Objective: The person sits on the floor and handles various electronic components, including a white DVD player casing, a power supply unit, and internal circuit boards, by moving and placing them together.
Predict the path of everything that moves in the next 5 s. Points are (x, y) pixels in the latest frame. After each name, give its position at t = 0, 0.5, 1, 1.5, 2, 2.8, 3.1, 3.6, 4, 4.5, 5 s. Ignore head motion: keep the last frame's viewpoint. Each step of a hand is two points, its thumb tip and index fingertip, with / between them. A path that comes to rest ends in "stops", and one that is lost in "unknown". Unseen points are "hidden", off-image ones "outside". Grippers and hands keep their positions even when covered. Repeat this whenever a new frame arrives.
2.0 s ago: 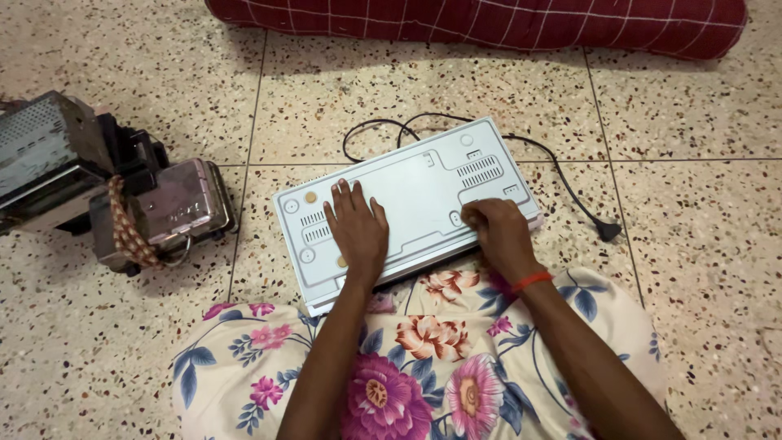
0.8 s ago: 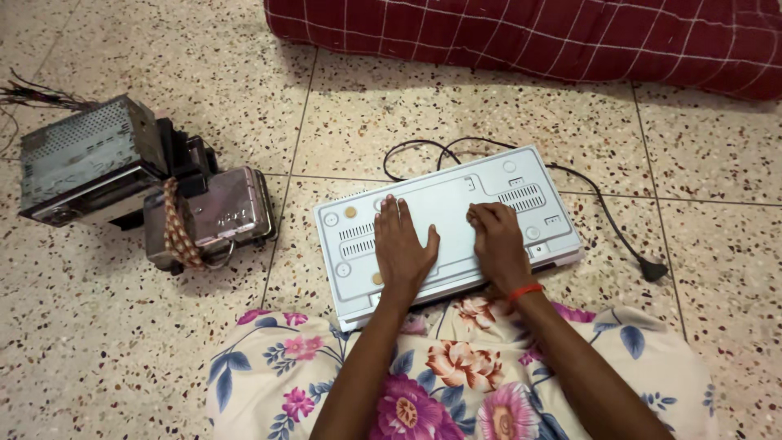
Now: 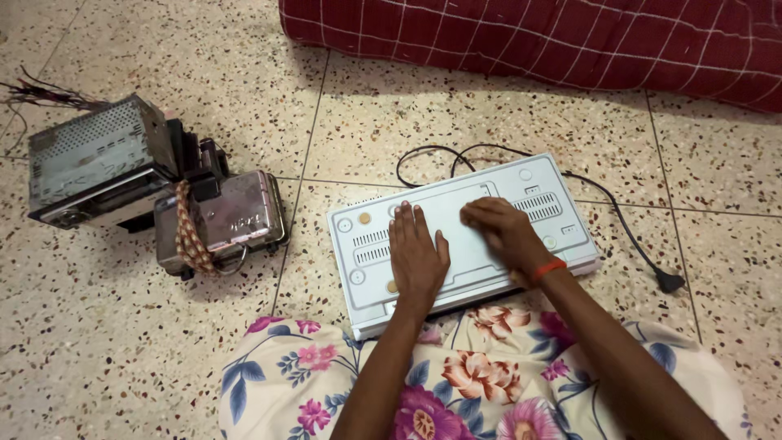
brown cloth: hidden hidden hidden hidden (536, 244) (528, 222) (512, 227) (496, 222) (517, 241) (543, 265) (570, 289)
right hand: (473, 223)/(466, 211) (457, 222)/(440, 212) (461, 207)/(451, 198) (484, 194)/(476, 186) (491, 194)/(489, 185) (487, 182)/(483, 172) (457, 203)/(447, 190) (450, 193)/(439, 180) (480, 180)/(471, 171) (514, 210)/(511, 199) (581, 224)/(574, 211)

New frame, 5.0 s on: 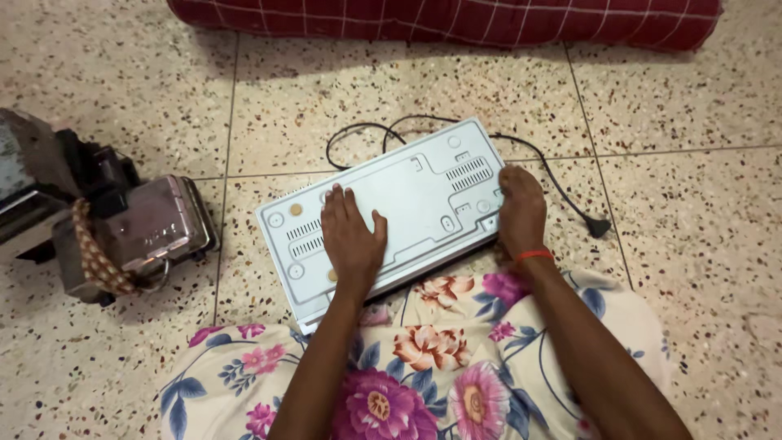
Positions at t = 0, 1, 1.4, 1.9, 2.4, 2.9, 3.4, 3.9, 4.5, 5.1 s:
white and silver DVD player with black cord: (391, 221) (389, 217) (394, 211) (395, 214) (392, 220) (396, 219) (404, 218) (406, 214) (395, 227) (414, 292)
brown cloth: (503, 253) (486, 206) (511, 182) (457, 188) (514, 169) (560, 223) (604, 224) stops
left hand: (373, 213)/(347, 191) (379, 214)/(346, 188) (381, 212)/(350, 185) (380, 213)/(350, 188) (381, 216)/(349, 189) (378, 213)/(350, 192) (432, 157)/(392, 167) (446, 152)/(402, 158) (457, 215)/(390, 203) (481, 322)/(401, 265)
right hand: (509, 187)/(502, 175) (496, 198)/(484, 173) (478, 122)/(472, 116) (398, 151)/(388, 147) (463, 133)/(451, 116) (593, 164)/(589, 142) (527, 162)/(526, 144) (530, 160)/(524, 162) (566, 165)/(577, 150) (424, 234)/(405, 198)

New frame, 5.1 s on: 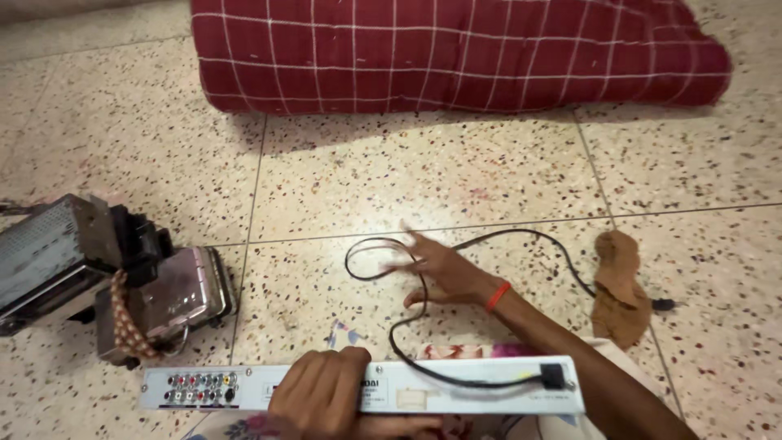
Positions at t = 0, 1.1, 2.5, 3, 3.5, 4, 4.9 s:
white and silver DVD player with black cord: (363, 387) (279, 347) (253, 418) (232, 353) (263, 348) (288, 360) (282, 375)
left hand: (435, 420)/(356, 355) (319, 324)/(249, 314) (271, 437)/(197, 391) (244, 335)/(176, 326) (342, 315)/(272, 303) (385, 329)/(323, 320) (377, 325)/(350, 283)
right hand: (407, 302)/(387, 267) (439, 419)/(447, 373) (388, 306)/(389, 302) (402, 379)/(398, 370) (413, 374)/(407, 359) (460, 341)/(465, 348) (378, 277)/(364, 265)

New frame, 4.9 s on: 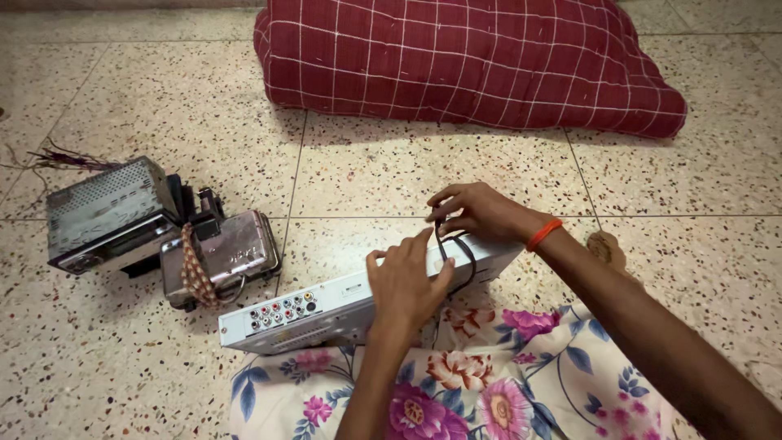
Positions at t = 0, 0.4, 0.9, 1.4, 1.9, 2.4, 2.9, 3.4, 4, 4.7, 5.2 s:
white and silver DVD player with black cord: (367, 299) (368, 296) (373, 291) (371, 293) (374, 287) (374, 285) (372, 291) (369, 287) (386, 284) (393, 260) (398, 257)
left hand: (451, 260)/(425, 230) (443, 241)/(430, 210) (424, 242)/(426, 216) (418, 258)/(416, 238) (419, 256)/(426, 241) (426, 249)/(423, 238) (443, 258)/(427, 251) (427, 296)/(422, 246) (343, 312)/(329, 269) (352, 284)/(345, 249) (342, 274)/(344, 250)
right hand: (444, 230)/(431, 221) (465, 256)/(472, 241) (467, 241)/(475, 238) (467, 243)/(476, 249) (467, 231)/(472, 239) (459, 247)/(463, 228) (458, 264)/(466, 239) (459, 278)/(430, 221) (473, 274)/(465, 234) (480, 260)/(467, 212) (478, 258)/(466, 231)

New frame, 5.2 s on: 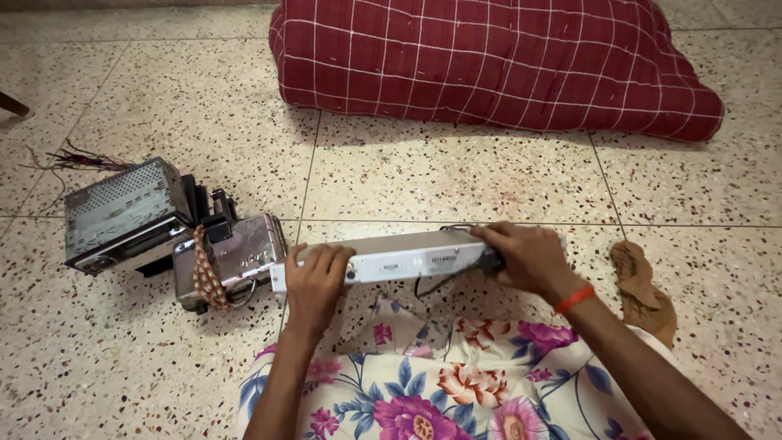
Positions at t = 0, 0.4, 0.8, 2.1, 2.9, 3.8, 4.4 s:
white and silver DVD player with black cord: (403, 259) (406, 239) (394, 189) (386, 184) (388, 179) (381, 181) (381, 181)
left hand: (346, 276)/(348, 252) (353, 293)/(362, 261) (347, 237)/(350, 201) (338, 222)/(347, 196) (339, 208)/(350, 197) (216, 327)/(205, 340) (233, 297)/(213, 316)
right hand: (486, 260)/(474, 233) (481, 258)/(462, 242) (454, 204)/(437, 192) (442, 203)/(438, 163) (449, 191)/(465, 170) (450, 250)/(474, 227) (422, 281)/(441, 290)

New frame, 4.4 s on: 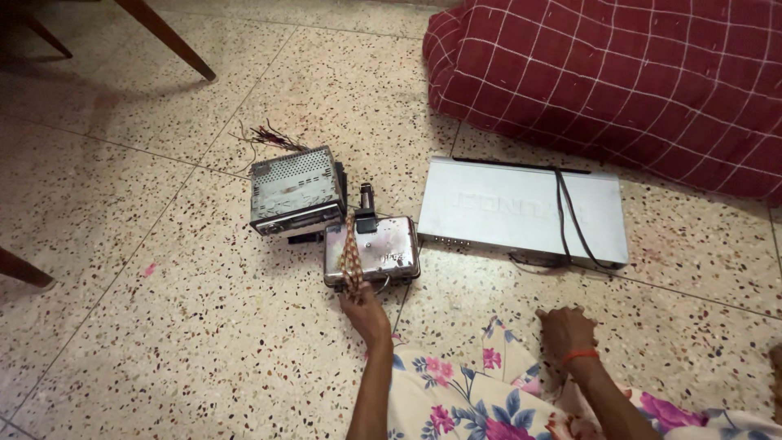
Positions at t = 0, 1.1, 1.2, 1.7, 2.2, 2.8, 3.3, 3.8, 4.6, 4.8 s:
metal sandwich toaster with braided cord: (371, 249) (373, 256) (374, 259) (430, 239) (641, 153) (601, 194) (606, 197) (603, 206) (587, 211) (582, 213)
left hand: (365, 284)/(341, 294) (346, 248)/(335, 249) (349, 255)/(337, 254) (409, 246)/(382, 231) (626, 148)/(586, 134) (585, 192)/(538, 187) (588, 190)/(543, 175) (565, 192)/(543, 175) (546, 185)/(534, 188) (526, 192)/(519, 202)
right hand: (538, 315)/(555, 329) (389, 243)/(401, 238) (391, 246)/(403, 241) (451, 228)/(457, 222) (682, 141)/(671, 149) (638, 185)/(629, 194) (653, 256)/(646, 253) (693, 266)/(708, 248) (637, 231)/(639, 224) (653, 226)/(640, 228)

